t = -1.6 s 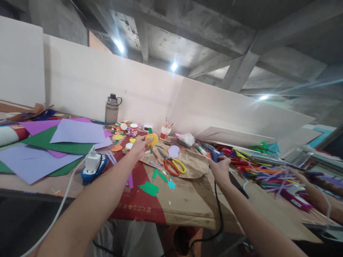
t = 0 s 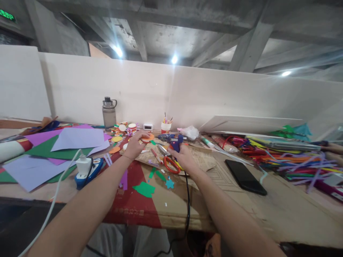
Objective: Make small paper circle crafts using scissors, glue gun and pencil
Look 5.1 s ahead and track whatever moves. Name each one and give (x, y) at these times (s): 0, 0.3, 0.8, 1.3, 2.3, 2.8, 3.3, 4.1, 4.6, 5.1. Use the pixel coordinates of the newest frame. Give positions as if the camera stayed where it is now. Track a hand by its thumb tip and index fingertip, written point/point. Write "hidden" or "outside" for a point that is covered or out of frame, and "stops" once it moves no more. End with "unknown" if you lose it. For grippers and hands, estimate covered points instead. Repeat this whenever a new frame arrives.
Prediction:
blue hot glue gun: (175, 141) (174, 141) (174, 141) (175, 141) (175, 141) (186, 138) (210, 154) (208, 162) stops
left hand: (150, 142)/(149, 138) (149, 141)/(150, 138) (148, 142)/(150, 138) (148, 141)/(150, 139) (147, 142)/(150, 140) (147, 139)/(147, 135) (145, 136)/(144, 132) (146, 136)/(144, 133) (149, 139)/(147, 135) (149, 139)/(147, 136)
right hand: (168, 148)/(170, 146) (168, 148)/(170, 146) (168, 148)/(170, 147) (169, 148)/(169, 145) (170, 148)/(170, 143) (181, 145)/(181, 145) (203, 156)/(206, 161) (154, 163)/(151, 164) (154, 161)/(152, 163) (156, 153)/(155, 157)

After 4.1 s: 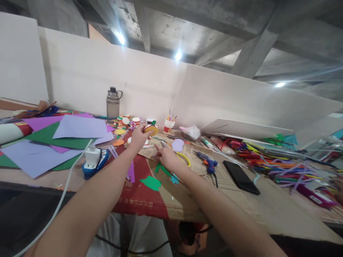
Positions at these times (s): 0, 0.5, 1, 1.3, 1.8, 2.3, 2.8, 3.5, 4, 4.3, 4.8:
yellow and orange paper circle craft with green strips: (151, 131) (154, 134) (154, 133) (155, 133) (158, 134) (162, 139) (161, 139) (161, 139) (161, 140) (164, 144) (165, 145)
small lilac paper strip: hidden hidden hidden (160, 146) (171, 136) (170, 139) hidden hidden hidden (171, 136) (174, 137)
left hand: (154, 131)/(152, 128) (156, 134)/(155, 131) (157, 134)/(154, 131) (158, 135)/(155, 131) (161, 140)/(159, 135) (163, 143)/(162, 139) (163, 143)/(162, 139) (163, 143)/(162, 139) (163, 143)/(162, 139) (166, 143)/(165, 141) (168, 145)/(167, 143)
right hand: (158, 158)/(156, 158) (158, 156)/(157, 158) (161, 149)/(161, 152) (161, 146)/(161, 148) (177, 135)/(175, 135) (172, 139)/(168, 139) (170, 141)/(165, 142) (170, 142)/(165, 143) (170, 142)/(172, 129) (173, 138)/(174, 130) (174, 138)/(175, 132)

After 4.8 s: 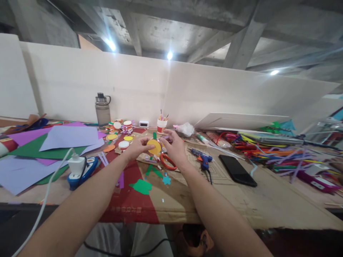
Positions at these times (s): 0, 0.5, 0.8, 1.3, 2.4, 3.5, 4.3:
yellow and orange paper circle craft with green strips: (154, 147) (154, 148) (154, 148) (154, 148) (147, 139) (143, 136) (139, 134)
small lilac paper strip: (161, 137) hidden hidden hidden (154, 130) hidden hidden
left hand: (156, 147)/(156, 144) (156, 147)/(157, 145) (156, 147)/(157, 145) (156, 147)/(157, 145) (149, 138)/(148, 138) (146, 135)/(144, 133) (142, 132)/(140, 131)
right hand: (161, 138)/(163, 132) (162, 138)/(164, 130) (162, 139)/(162, 132) (162, 140)/(162, 132) (163, 139)/(163, 140) (160, 143)/(161, 146) (158, 150)/(156, 154)

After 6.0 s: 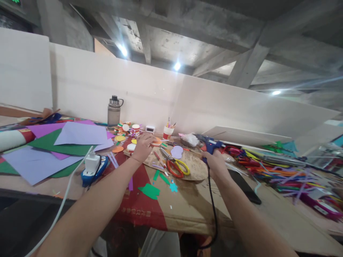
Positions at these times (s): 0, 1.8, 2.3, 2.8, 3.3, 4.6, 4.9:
yellow and orange paper circle craft with green strips: (156, 141) (156, 141) (156, 141) (155, 141) (155, 142) (162, 144) (162, 145)
blue hot glue gun: (211, 145) (179, 149) (178, 149) (177, 149) (177, 150) (206, 168) (206, 168)
right hand: (201, 152)/(203, 150) (174, 156)/(172, 153) (174, 156)/(172, 152) (174, 156)/(172, 151) (173, 157)/(171, 152) (176, 156)/(167, 146) (177, 156)/(169, 144)

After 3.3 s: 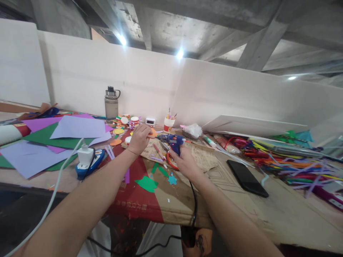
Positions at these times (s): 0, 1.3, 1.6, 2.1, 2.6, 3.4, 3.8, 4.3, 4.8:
yellow and orange paper circle craft with green strips: (152, 133) (158, 136) (159, 137) (158, 137) (147, 129) (149, 130) (152, 131) (153, 134) (154, 134)
blue hot glue gun: (174, 141) (206, 160) stops
left hand: (146, 135)/(151, 135) (154, 137)/(158, 140) (154, 138)/(158, 140) (156, 139)/(157, 140) (150, 130)/(145, 126) (151, 131)/(147, 127) (154, 134)/(150, 128) (156, 135)/(151, 131) (156, 135)/(152, 131)
right hand: (170, 149)/(169, 143) (173, 148)/(164, 138) (175, 147)/(166, 135) (175, 143)/(176, 147) (167, 148)/(171, 156) (161, 157)/(157, 157) (159, 158)/(158, 159) stops

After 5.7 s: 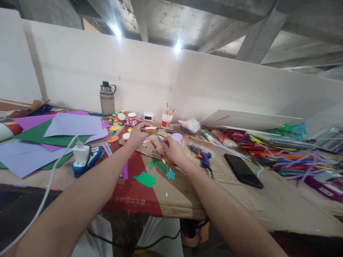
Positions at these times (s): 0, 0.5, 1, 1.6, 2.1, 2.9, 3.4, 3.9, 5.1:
yellow and orange paper circle craft with green strips: (151, 129) (157, 134) (160, 135) (159, 135) (160, 136) (156, 133) (159, 135) (161, 140) (160, 141)
small lilac paper strip: (160, 139) (167, 133) (167, 135) hidden hidden hidden hidden (158, 126) (158, 129)
left hand: (154, 132)/(152, 128) (153, 136)/(157, 136) (156, 136)/(160, 137) (155, 136)/(160, 137) (156, 137)/(160, 137) (159, 135)/(159, 129) (162, 136)/(159, 129) (161, 132)/(156, 124) (155, 123)/(157, 128)
right hand: (164, 143)/(162, 145) (172, 133)/(172, 135) (168, 135)/(167, 137) (165, 138)/(163, 141) (163, 140)/(162, 138) (171, 136)/(175, 126) (164, 138)/(166, 135) (165, 138)/(165, 140) (165, 140)/(165, 143)

